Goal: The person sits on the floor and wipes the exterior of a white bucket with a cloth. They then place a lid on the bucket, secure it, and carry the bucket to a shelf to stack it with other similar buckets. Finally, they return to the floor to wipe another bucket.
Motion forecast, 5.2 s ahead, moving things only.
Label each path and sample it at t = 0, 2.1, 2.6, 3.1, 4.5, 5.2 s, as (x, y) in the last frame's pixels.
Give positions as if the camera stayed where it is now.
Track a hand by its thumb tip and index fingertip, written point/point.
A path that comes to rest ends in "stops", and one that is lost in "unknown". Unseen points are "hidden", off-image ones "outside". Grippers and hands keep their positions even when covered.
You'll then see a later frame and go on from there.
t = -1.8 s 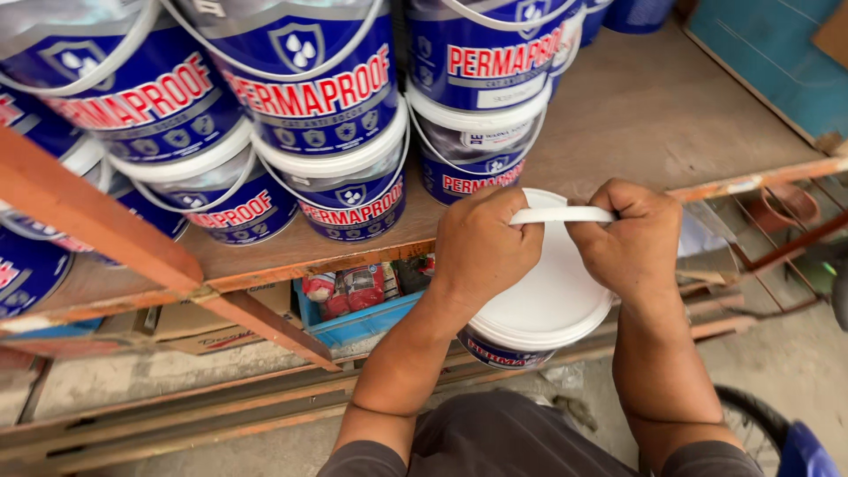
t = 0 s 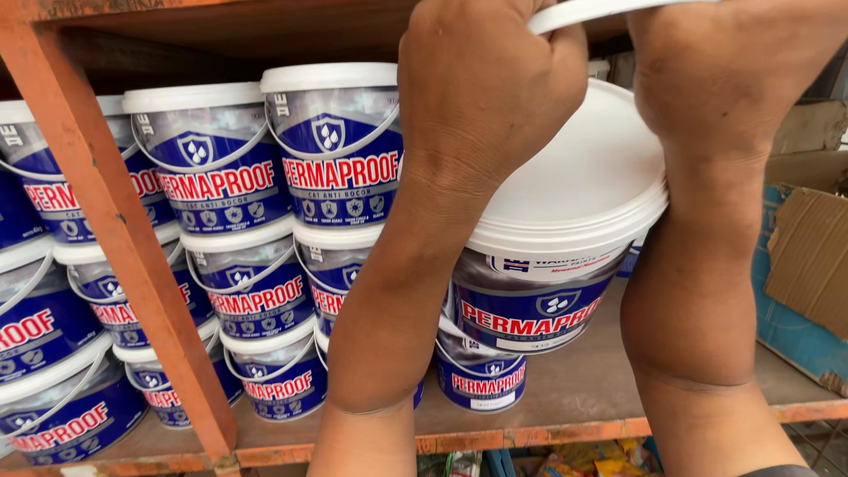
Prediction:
blue Permaproof bucket with white lid: (550, 219) (484, 137) (486, 145) hidden (484, 121) (483, 136)
left hand: (547, 29)/(528, 44) (488, 97)/(476, 82) (501, 118)/(483, 99) unknown

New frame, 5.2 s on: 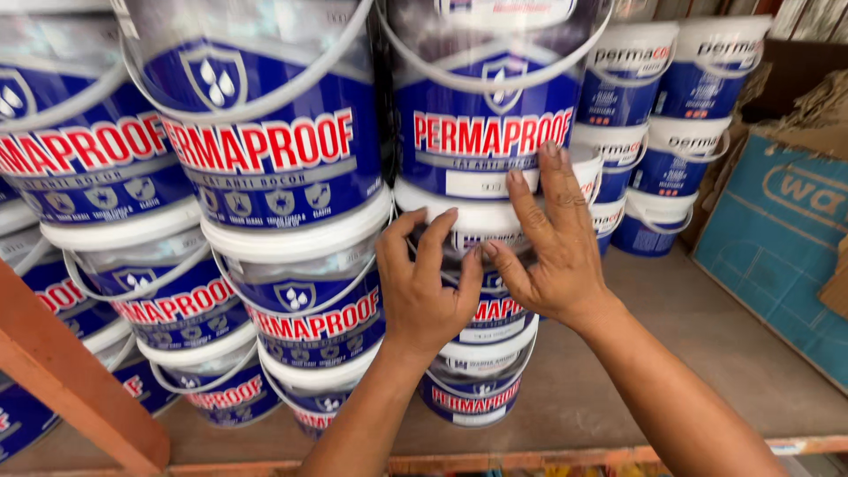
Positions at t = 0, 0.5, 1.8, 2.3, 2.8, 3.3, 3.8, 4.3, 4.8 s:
left hand: (471, 245)/(451, 209) (467, 312)/(451, 294) (385, 463)/(374, 463) outside outside outside outside unknown
right hand: (490, 237)/(515, 171) (491, 297)/(510, 272) (404, 448)/(410, 438) outside outside outside outside outside unknown

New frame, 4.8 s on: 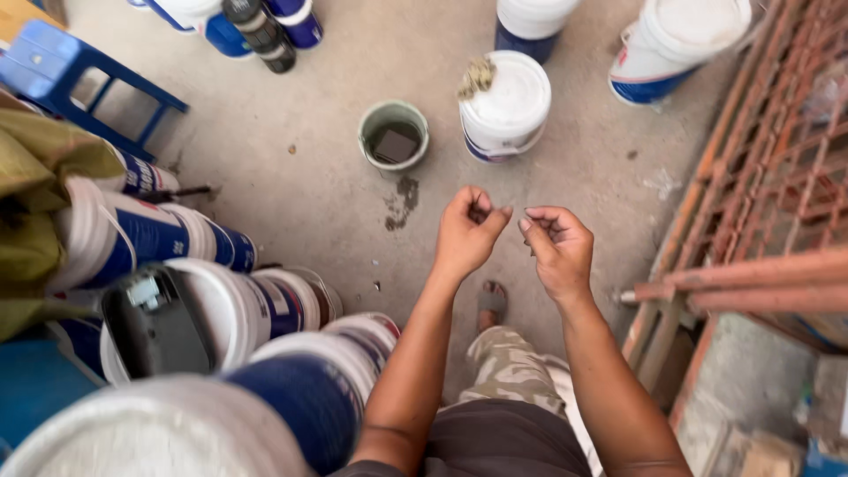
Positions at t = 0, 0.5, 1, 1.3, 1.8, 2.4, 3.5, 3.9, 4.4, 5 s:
left hand: (501, 212)/(486, 211) (394, 91)/(382, 98) (227, 8)/(217, 17) outside outside outside outside outside outside outside
right hand: (523, 222)/(528, 214) (402, 63)/(404, 52) outside outside outside outside outside outside outside outside

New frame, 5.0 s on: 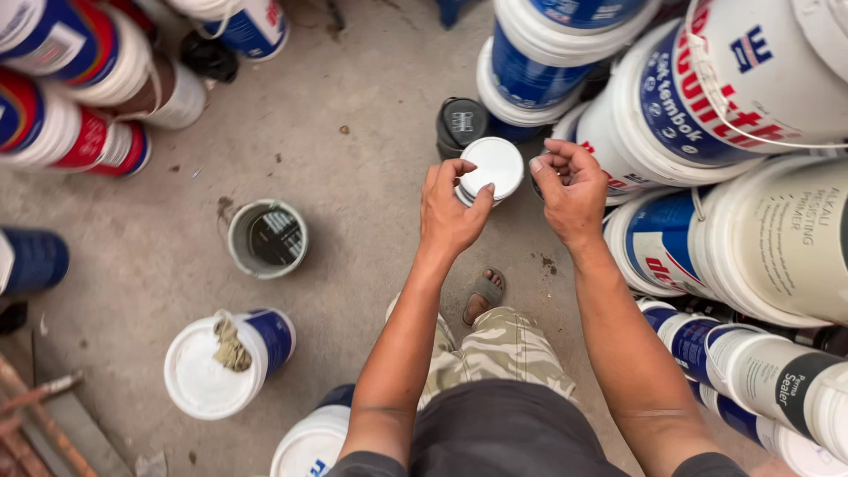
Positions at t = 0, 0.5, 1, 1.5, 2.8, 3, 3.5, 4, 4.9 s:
left hand: (489, 192)/(470, 174) (502, 161)/(493, 148) (490, 164)/(483, 153) (483, 171)/(476, 155) (484, 170)/(478, 166) (487, 167)/(481, 165) (486, 162)/(483, 166) (480, 162)/(477, 170) (469, 156)/(462, 167)
right hand: (533, 164)/(546, 145) (525, 148)/(537, 139) (508, 158)/(517, 152) (501, 164)/(517, 153) (500, 173)/(509, 173) (502, 168)/(509, 175) (510, 164)/(513, 176) stops

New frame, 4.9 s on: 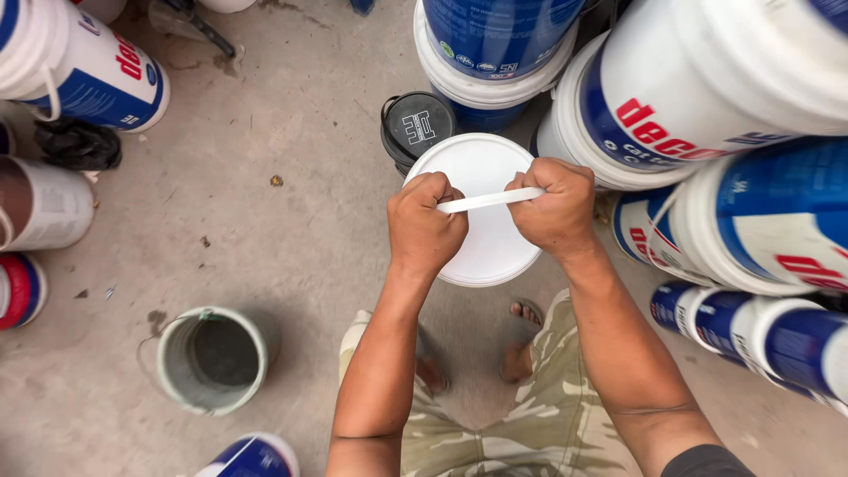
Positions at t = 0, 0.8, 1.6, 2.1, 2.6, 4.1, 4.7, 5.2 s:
small blue bucket with white lid: (480, 212) (492, 285) outside outside outside outside outside outside

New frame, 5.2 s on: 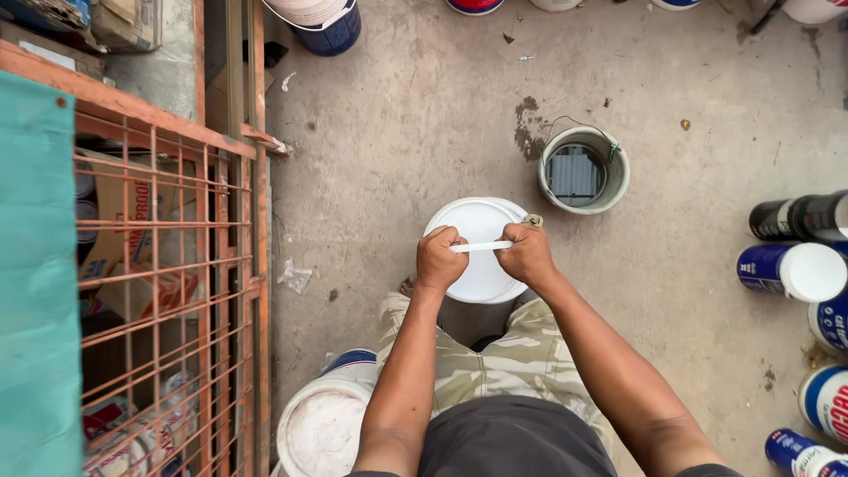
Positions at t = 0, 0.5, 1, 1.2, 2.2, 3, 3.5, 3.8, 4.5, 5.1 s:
small blue bucket with white lid: (478, 250) (488, 242) (492, 258) stops
crumpled khaki cloth: (533, 223) (533, 223) (533, 223) (533, 223) (533, 223) (533, 223) (534, 237) (535, 245) (523, 236) (525, 250)
left hand: (457, 237)/(452, 253) (473, 236)/(469, 247) (483, 260)/(478, 270) (482, 268)/(478, 271) (497, 263)/(485, 265) (511, 303)/(508, 272) (528, 284)/(529, 265) (555, 277)/(556, 251) (550, 267)/(528, 241) (548, 265)/(544, 250)
right hand: (499, 241)/(507, 248) (502, 234)/(509, 240) (511, 254)/(519, 261) (510, 255)/(515, 257) (510, 256)/(496, 242) (509, 278)/(513, 250) (534, 271)/(536, 243) (562, 261)/(559, 234) (552, 246)/(542, 236) (552, 242)/(543, 247)

